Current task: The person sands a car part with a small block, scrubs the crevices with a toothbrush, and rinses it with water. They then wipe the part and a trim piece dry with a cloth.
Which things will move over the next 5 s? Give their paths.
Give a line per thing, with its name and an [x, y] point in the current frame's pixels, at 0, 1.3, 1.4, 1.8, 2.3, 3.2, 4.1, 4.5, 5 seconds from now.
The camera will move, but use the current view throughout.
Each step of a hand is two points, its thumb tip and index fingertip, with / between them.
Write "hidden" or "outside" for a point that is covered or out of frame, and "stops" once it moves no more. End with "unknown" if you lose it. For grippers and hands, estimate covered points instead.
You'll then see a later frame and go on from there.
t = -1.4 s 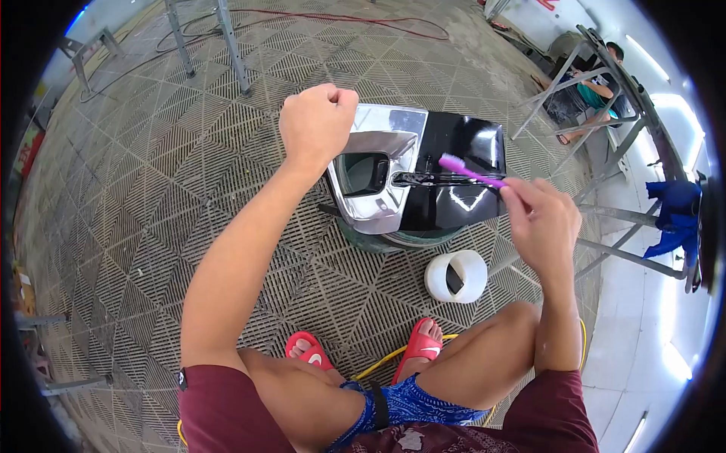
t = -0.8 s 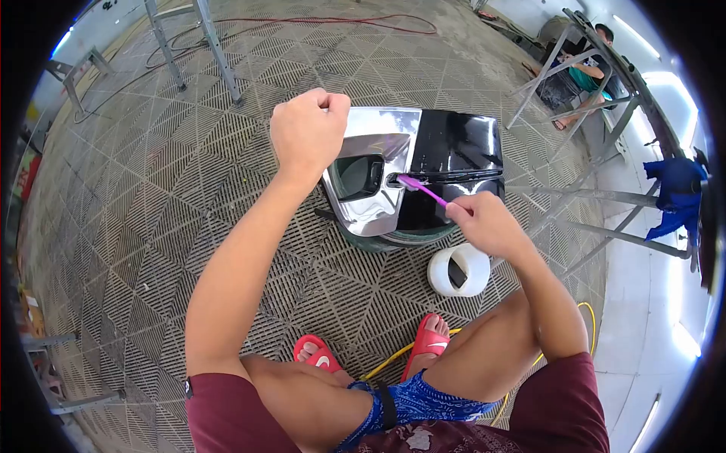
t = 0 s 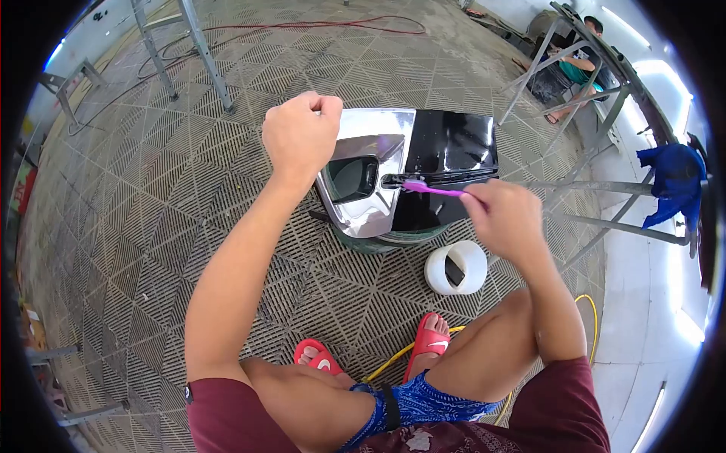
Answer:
purple toothbrush: [438, 191] [439, 185] [475, 178] [471, 163] [463, 175] [464, 173] [465, 178] [463, 175] [504, 175]
left hand: [327, 96]/[317, 108] [330, 98]/[314, 112] [326, 99]/[310, 113] [317, 109]/[303, 125] [320, 117]/[310, 133] [320, 111]/[308, 129] [319, 102]/[304, 122] [314, 103]/[301, 122] [313, 119]/[309, 137]
right hand: [471, 195]/[474, 193] [467, 187]/[465, 185] [496, 180]/[495, 185] [488, 168]/[486, 169] [477, 176]/[476, 177] [483, 169]/[485, 171] [486, 179]/[490, 186] [482, 173]/[484, 175] [498, 185]/[495, 202]

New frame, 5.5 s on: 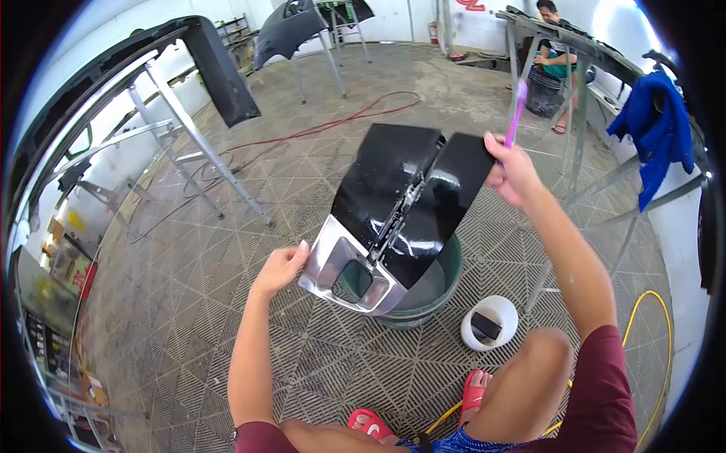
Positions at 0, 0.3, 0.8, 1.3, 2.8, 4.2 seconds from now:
black and chrome car part: [397, 219] [318, 242] [193, 301] [184, 277] [241, 279] [253, 299]
purple toothbrush: [516, 117] [371, 57] [244, 293] [241, 306] [264, 278] [289, 275]
left hand: [307, 241]/[306, 257] [260, 227]/[275, 217] [162, 331]/[165, 317] [180, 361]/[159, 343] [210, 332]/[193, 314] [235, 341]/[228, 344]
right hand: [487, 130]/[490, 142] [345, 80]/[356, 97] [274, 297]/[275, 295] [269, 322]/[279, 339] [289, 294]/[293, 297] [311, 273]/[316, 280]

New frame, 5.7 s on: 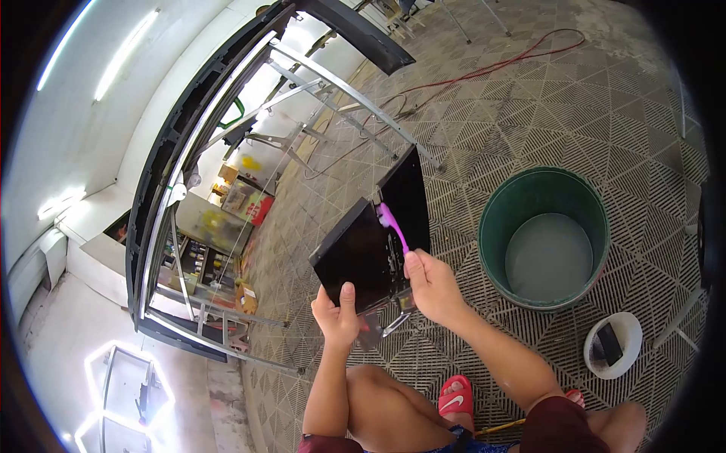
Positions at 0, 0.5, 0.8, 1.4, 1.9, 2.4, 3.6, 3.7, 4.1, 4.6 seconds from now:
black and chrome car part: [382, 249] [389, 246] [401, 246] [377, 243] [371, 243] [378, 249] [390, 250] [392, 250] [385, 252] [385, 254]
purple toothbrush: [398, 231] [411, 228] [416, 201] [400, 240] [395, 240] [407, 228] [411, 219] [409, 219] [420, 241] [407, 236]
left hand: [349, 281]/[348, 273] [355, 279]/[355, 274] [369, 278]/[367, 274] [349, 272]/[345, 263] [335, 273]/[332, 264] [346, 282]/[343, 274] [348, 275]/[348, 264] [349, 274]/[349, 263] [350, 282]/[347, 276] [351, 280]/[348, 273]
right hand: [405, 252]/[407, 271] [419, 245]/[430, 255] [427, 223]/[437, 234] [414, 249]/[423, 258] [406, 259]/[413, 268] [430, 233]/[443, 241] [431, 235]/[442, 255] [429, 230]/[443, 241] [434, 247]/[442, 281] [418, 255]/[427, 270]

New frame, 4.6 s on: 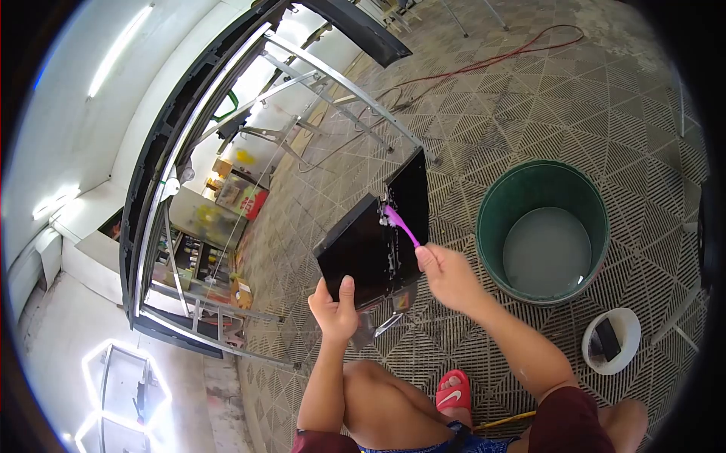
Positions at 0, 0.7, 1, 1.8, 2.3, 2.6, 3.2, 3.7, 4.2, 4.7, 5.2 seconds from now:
black and chrome car part: [382, 247] [363, 240] [361, 238] [339, 238] [343, 245] [340, 244] [341, 251] [336, 251] [322, 241] [335, 240] [349, 231]
purple toothbrush: [405, 229] [386, 242] [400, 252] [406, 238] [387, 260] [402, 275] [393, 277] [407, 261] [393, 278] [401, 273] [397, 256]
left hand: [348, 274]/[345, 267] [325, 262]/[323, 249] [322, 259]/[319, 246] [306, 266]/[299, 253] [293, 271]/[295, 261] [283, 270]/[287, 262] [279, 275]/[282, 267] [274, 276]/[284, 266] [272, 282]/[276, 268] [287, 268]/[281, 259] [313, 262]/[309, 249]
right hand: [417, 248]/[426, 264] [400, 258]/[413, 265] [416, 264]/[431, 268] [432, 247]/[449, 255] [405, 272]/[417, 273] [415, 286]/[428, 289] [407, 291]/[415, 301] [424, 270]/[438, 277] [409, 297]/[416, 319] [415, 286]/[427, 294] [410, 265]/[423, 271]

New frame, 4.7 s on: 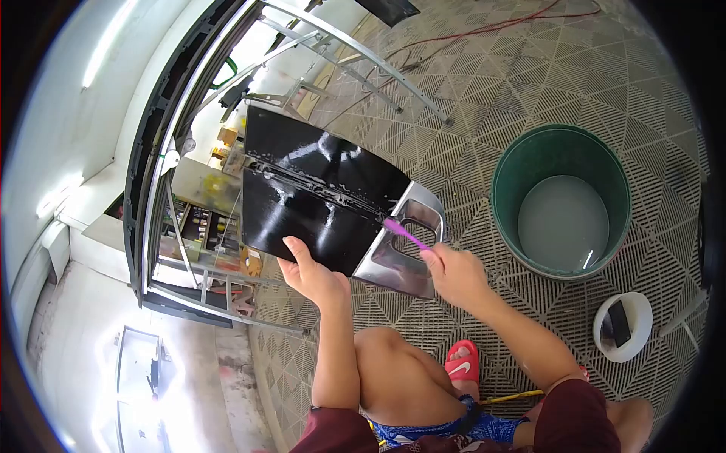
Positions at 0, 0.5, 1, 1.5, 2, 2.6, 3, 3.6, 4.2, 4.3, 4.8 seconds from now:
black and chrome car part: [337, 202] [352, 190] [410, 188] [436, 190] [412, 190] [397, 190] [380, 193] [401, 198] [408, 208] [402, 208] [382, 198]
purple toothbrush: [411, 237] [406, 219] [424, 150] [481, 138] [445, 158] [441, 199] [422, 241] [429, 175] [460, 178] [470, 152] [417, 215]
left hand: [285, 234]/[279, 224] [311, 226]/[308, 212] [395, 231]/[383, 218] [408, 234]/[398, 223] [375, 231]/[370, 221] [371, 237]/[364, 242] [343, 236]/[339, 228] [352, 244]/[348, 223] [369, 241]/[362, 242] [365, 237]/[360, 233] [341, 228]/[341, 218]
right hand: [425, 252]/[438, 261] [420, 229]/[435, 235] [431, 176]/[445, 190] [473, 163]/[472, 188] [467, 170]/[482, 181] [455, 199]/[469, 240] [443, 246]/[455, 261] [470, 190]/[470, 187] [489, 180]/[489, 171] [492, 171]/[491, 159] [429, 231]/[431, 231]

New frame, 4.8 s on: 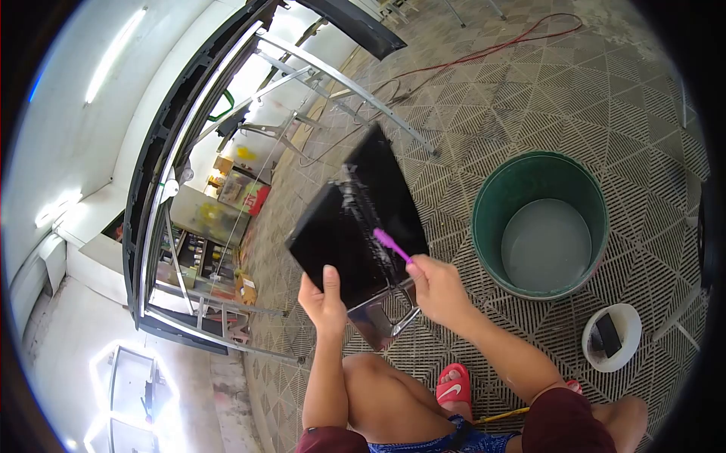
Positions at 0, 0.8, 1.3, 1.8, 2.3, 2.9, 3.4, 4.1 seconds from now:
black and chrome car part: [365, 234] [358, 238] [357, 239] [352, 235] [332, 244] [325, 253] [331, 255] [365, 243]
purple toothbrush: [398, 249] [388, 256] [393, 259] [387, 258] [391, 272] [398, 269] [428, 262] [619, 339]
left hand: [329, 262]/[329, 253] [315, 263]/[317, 248] [328, 263]/[324, 252] [307, 260]/[303, 247] [277, 269]/[279, 261] [270, 275]/[273, 268] [269, 275]/[270, 271] [305, 252]/[304, 248]
right hand: [409, 263]/[411, 263] [400, 274]/[406, 280] [410, 275]/[415, 275] [404, 274]/[409, 275] [407, 279]/[416, 282] [417, 273]/[424, 271] [451, 266]/[460, 268] [641, 345]/[644, 340]

